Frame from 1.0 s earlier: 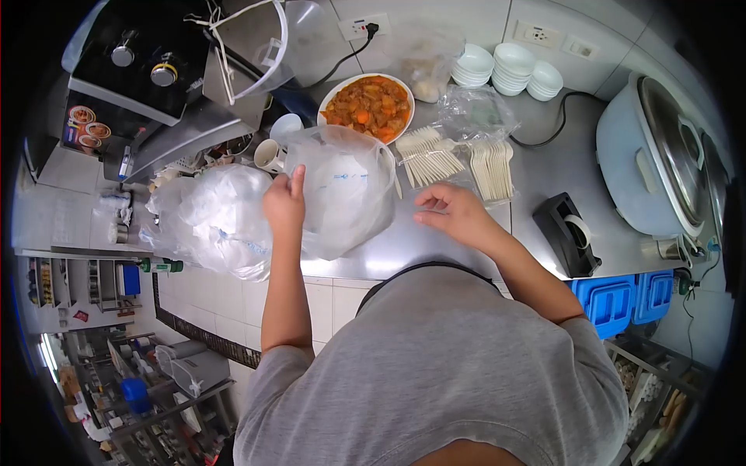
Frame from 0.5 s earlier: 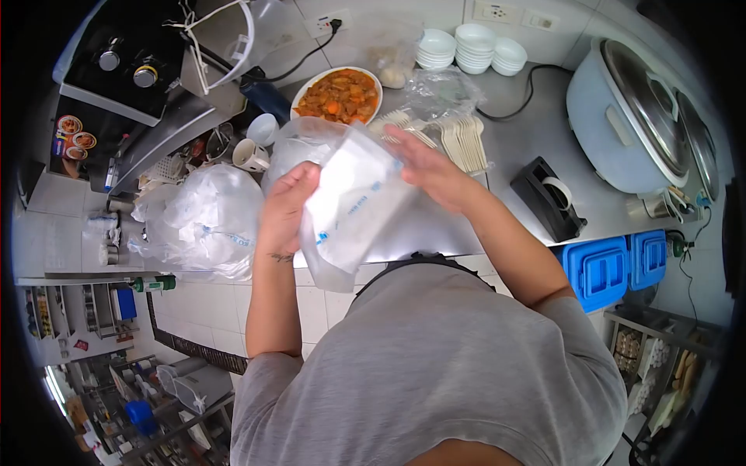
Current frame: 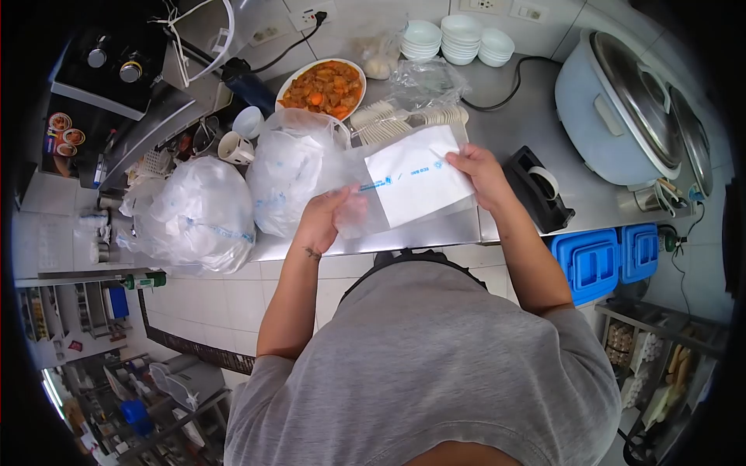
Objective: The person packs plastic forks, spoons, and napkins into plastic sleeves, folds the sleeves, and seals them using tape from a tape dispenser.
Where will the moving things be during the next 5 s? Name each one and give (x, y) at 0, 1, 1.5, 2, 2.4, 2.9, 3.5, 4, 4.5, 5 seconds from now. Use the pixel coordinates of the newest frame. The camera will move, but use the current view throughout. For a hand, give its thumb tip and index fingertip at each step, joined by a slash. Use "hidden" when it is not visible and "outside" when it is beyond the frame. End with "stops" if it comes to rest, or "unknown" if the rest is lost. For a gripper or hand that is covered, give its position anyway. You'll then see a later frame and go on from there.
clear plastic sleeve with white napkin: (402, 181) (421, 202) (421, 202) (421, 202) (421, 202) (421, 202) (431, 207) (425, 210) (431, 214) (430, 214)
cream plastic fork: hidden (467, 128) (492, 97) (444, 174) (471, 199) (495, 204) (514, 203) (416, 208) (422, 211) (422, 211)
cream plastic spoon: hidden (359, 150) (351, 140) (445, 176) (473, 202) (496, 207) (513, 203) (414, 209) (420, 213) (420, 213)
left hand: (346, 189)/(354, 186) (407, 176)/(398, 173) (351, 143)/(349, 147) (438, 182)/(437, 184) (463, 209)/(464, 204) (485, 199)/(487, 199) (460, 202)/(440, 201) (459, 201)/(455, 195) (417, 234)/(408, 194) (416, 235)/(407, 191)
right hand: (447, 155)/(445, 157) (467, 136)/(471, 135) (485, 119)/(487, 118) (456, 193)/(448, 186) (484, 213)/(481, 212) (510, 234)/(516, 222) (528, 205)/(530, 207) (446, 200)/(446, 197) (483, 186)/(482, 180) (482, 236)/(484, 233)

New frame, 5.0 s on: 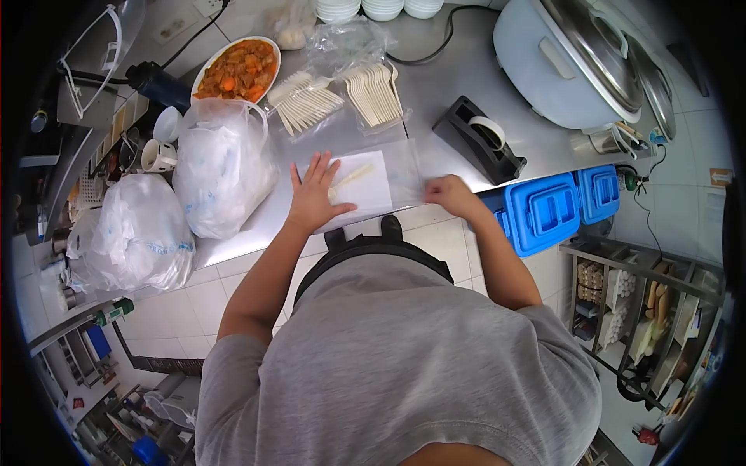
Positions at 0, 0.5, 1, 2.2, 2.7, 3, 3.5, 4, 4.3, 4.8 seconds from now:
clear plastic sleeve with white napkin: (364, 183) (356, 183) (363, 182) (360, 181) (353, 184) (355, 181) (348, 168) (346, 172) (345, 172) (353, 171)
left hand: (353, 208)/(336, 162) (357, 210)/(339, 160) (355, 212)/(336, 159) (344, 219)/(326, 167) (341, 224)/(327, 179) (320, 231)/(318, 220) (293, 177)/(294, 176) (319, 185)/(315, 171) (343, 198)/(342, 176) (344, 197)/(347, 177)
right hand: (426, 197)/(427, 194) (356, 189)/(359, 175) (388, 173)/(386, 151) (428, 181)/(431, 173) (386, 192)/(381, 168) (409, 209)/(402, 195) (404, 152)/(405, 152) (400, 155)/(400, 151) (401, 157)/(399, 148) (386, 206)/(401, 164)

